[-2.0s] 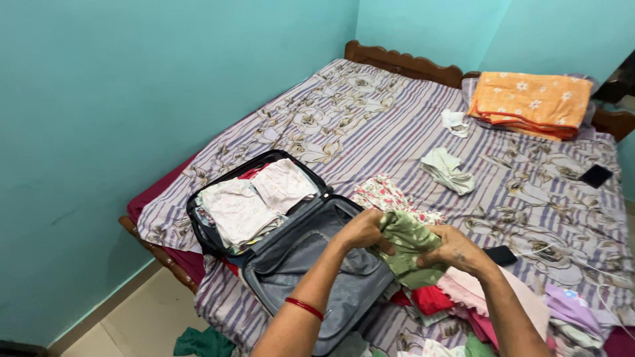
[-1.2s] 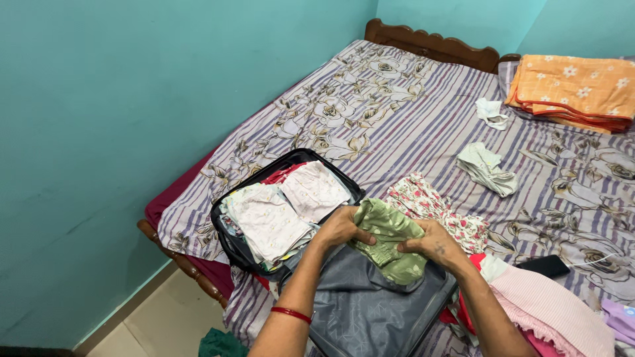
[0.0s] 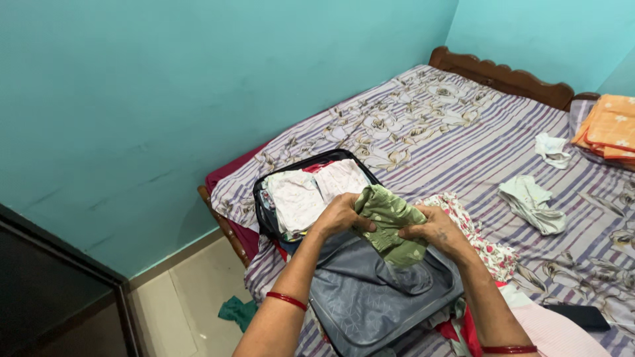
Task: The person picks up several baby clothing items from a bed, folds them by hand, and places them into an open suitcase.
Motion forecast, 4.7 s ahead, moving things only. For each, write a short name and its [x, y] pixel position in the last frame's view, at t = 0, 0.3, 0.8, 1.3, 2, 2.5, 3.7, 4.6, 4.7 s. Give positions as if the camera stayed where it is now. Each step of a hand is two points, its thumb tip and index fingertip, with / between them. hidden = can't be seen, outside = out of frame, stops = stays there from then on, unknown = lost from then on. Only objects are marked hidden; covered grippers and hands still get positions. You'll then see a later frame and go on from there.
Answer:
olive green patterned baby garment: [393, 225] [396, 212] [365, 194] [345, 169] [341, 194] [342, 202] [334, 205] stops
left hand: [372, 229]/[376, 215] [375, 214]/[378, 202] [354, 184]/[352, 174] [330, 173]/[342, 169] [332, 206]/[334, 200] [340, 222]/[339, 204] [362, 216]/[356, 195] [464, 320]/[465, 288] [482, 338]/[483, 303]
right hand: [402, 234]/[397, 224] [403, 222]/[401, 211] [369, 204]/[366, 198] [365, 183]/[355, 167] [352, 205]/[351, 196] [353, 214]/[343, 192] [370, 215]/[387, 201] [483, 332]/[517, 326] [496, 353]/[535, 348]

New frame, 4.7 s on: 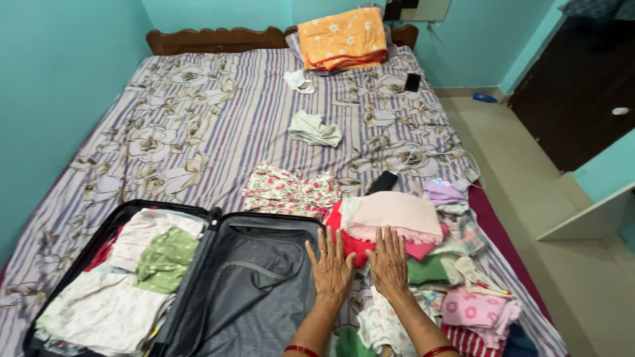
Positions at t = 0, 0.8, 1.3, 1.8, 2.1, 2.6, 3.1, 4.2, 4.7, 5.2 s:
pink flower-print baby top: [476, 310] [476, 310] [476, 310] [476, 310] [476, 310] [483, 311] [472, 309] [447, 243] [435, 213] [464, 205]
left hand: [354, 253]/[337, 230] [396, 272]/[385, 243] [392, 305]/[408, 269] [426, 309]/[448, 279] [464, 310]/[479, 277] [469, 303]/[482, 271] [462, 298]/[472, 265] [475, 203]/[460, 202] [427, 150]/[421, 138] [437, 188]/[418, 198]
right hand: [367, 251]/[380, 227] [403, 268]/[422, 246] [423, 304]/[447, 277] [463, 319]/[482, 296] [494, 317]/[512, 297] [482, 324]/[481, 315] [476, 315]/[475, 317] [465, 227]/[471, 200] [460, 196]/[463, 209] [499, 170]/[495, 167]

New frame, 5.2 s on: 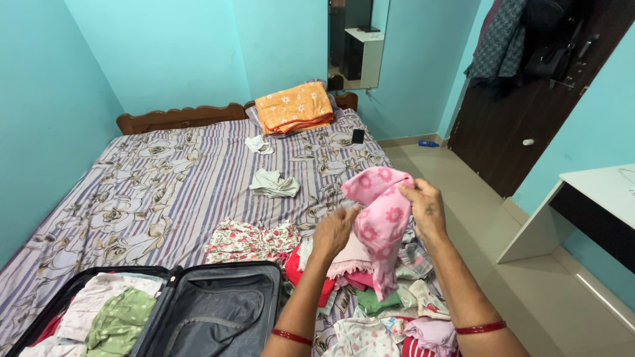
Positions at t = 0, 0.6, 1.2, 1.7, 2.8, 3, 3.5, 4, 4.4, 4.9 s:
pink flower-print baby top: [381, 220] [375, 253] [382, 259] [374, 255] [376, 230] [394, 237] [382, 237] [388, 243] [378, 248] [375, 251]
left hand: [359, 210]/[349, 222] [375, 224]/[374, 230] [379, 232]/[378, 224] [345, 221]/[351, 208] [320, 191]/[310, 169] [315, 194]/[297, 171] [313, 203]/[323, 181] [300, 183]/[306, 186] [304, 191]/[307, 172] [336, 201]/[328, 192]
right hand: [402, 188]/[400, 186] [390, 216]/[393, 203] [384, 235]/[386, 230] [410, 214]/[403, 204] [452, 190]/[446, 177] [446, 189]/[431, 175] [454, 179]/[450, 173] [450, 180]/[442, 177] [445, 191]/[447, 178] [441, 197]/[442, 191]

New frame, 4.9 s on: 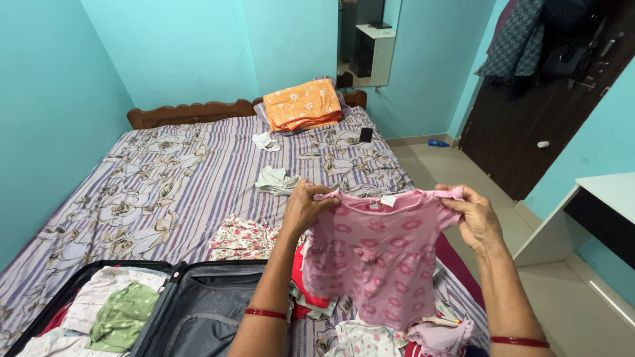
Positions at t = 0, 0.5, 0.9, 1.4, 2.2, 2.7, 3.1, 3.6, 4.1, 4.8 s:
pink flower-print baby top: [377, 253] [379, 255] [361, 266] [359, 282] [359, 257] [380, 265] [365, 260] [371, 237] [374, 212] [386, 209]
left hand: [340, 201]/[332, 191] [324, 193]/[329, 189] [307, 185]/[316, 191] [327, 197]/[327, 190] [347, 217]/[368, 184] [382, 228]/[379, 183] [373, 205]/[378, 198] [364, 199]/[363, 179] [362, 218]/[362, 195] [378, 219]/[382, 214]
right hand: [449, 200]/[450, 193] [434, 199]/[425, 192] [418, 204]/[411, 203] [377, 233]/[370, 235] [387, 215]/[380, 213] [380, 208]/[382, 189] [374, 220]/[373, 202] [391, 195]/[395, 174] [403, 181]/[408, 162] [410, 174]/[415, 161]

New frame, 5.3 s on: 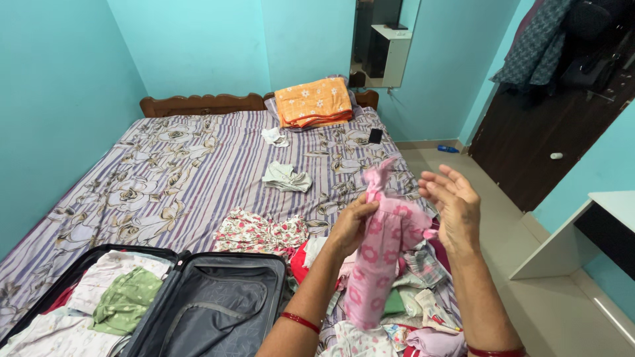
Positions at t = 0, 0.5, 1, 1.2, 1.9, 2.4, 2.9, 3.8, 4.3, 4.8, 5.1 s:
pink flower-print baby top: [382, 243] [376, 233] [372, 237] [378, 239] [386, 243] [380, 231] [366, 231] [317, 243] [296, 268] [317, 256] [326, 262]
left hand: [376, 204]/[384, 195] [367, 195]/[371, 187] [363, 194]/[363, 192] [360, 195]/[360, 201] [358, 205]/[354, 178] [349, 215]/[356, 182] [341, 209]/[337, 196] [313, 205]/[310, 210] [296, 233]/[295, 220] [287, 224]/[292, 218] [300, 233]/[304, 229]
right hand: [432, 185]/[441, 166] [427, 230]/[413, 210] [404, 221]/[401, 216] [420, 216]/[413, 207] [431, 208]/[437, 192] [421, 224]/[419, 192] [411, 218]/[408, 207] [349, 250]/[349, 220] [322, 253]/[317, 245] [324, 230]/[326, 239] [337, 231]/[328, 239]

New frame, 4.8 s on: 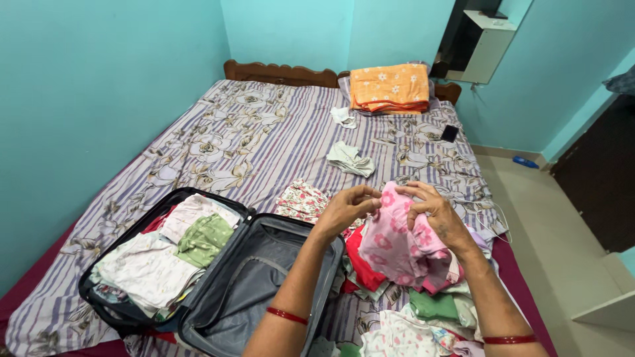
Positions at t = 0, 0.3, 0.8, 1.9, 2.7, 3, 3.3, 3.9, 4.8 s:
pink flower-print baby top: [401, 240] [410, 249] [404, 252] [323, 271] [126, 208] [156, 255] [155, 253] [161, 255] [143, 255]
left hand: [378, 203]/[381, 199] [387, 215]/[388, 211] [395, 239]/[391, 223] [311, 258]/[308, 247] [112, 222]/[119, 210] [175, 287]/[176, 272] [175, 275]/[170, 263] [191, 279]/[162, 256] [180, 265]/[151, 256]
right hand: [412, 217]/[412, 226] [427, 221]/[416, 226] [413, 218]/[406, 216] [347, 239]/[341, 235] [165, 197]/[157, 194] [210, 246]/[200, 245] [204, 245]/[193, 240] [199, 270]/[178, 253] [181, 263]/[177, 241]

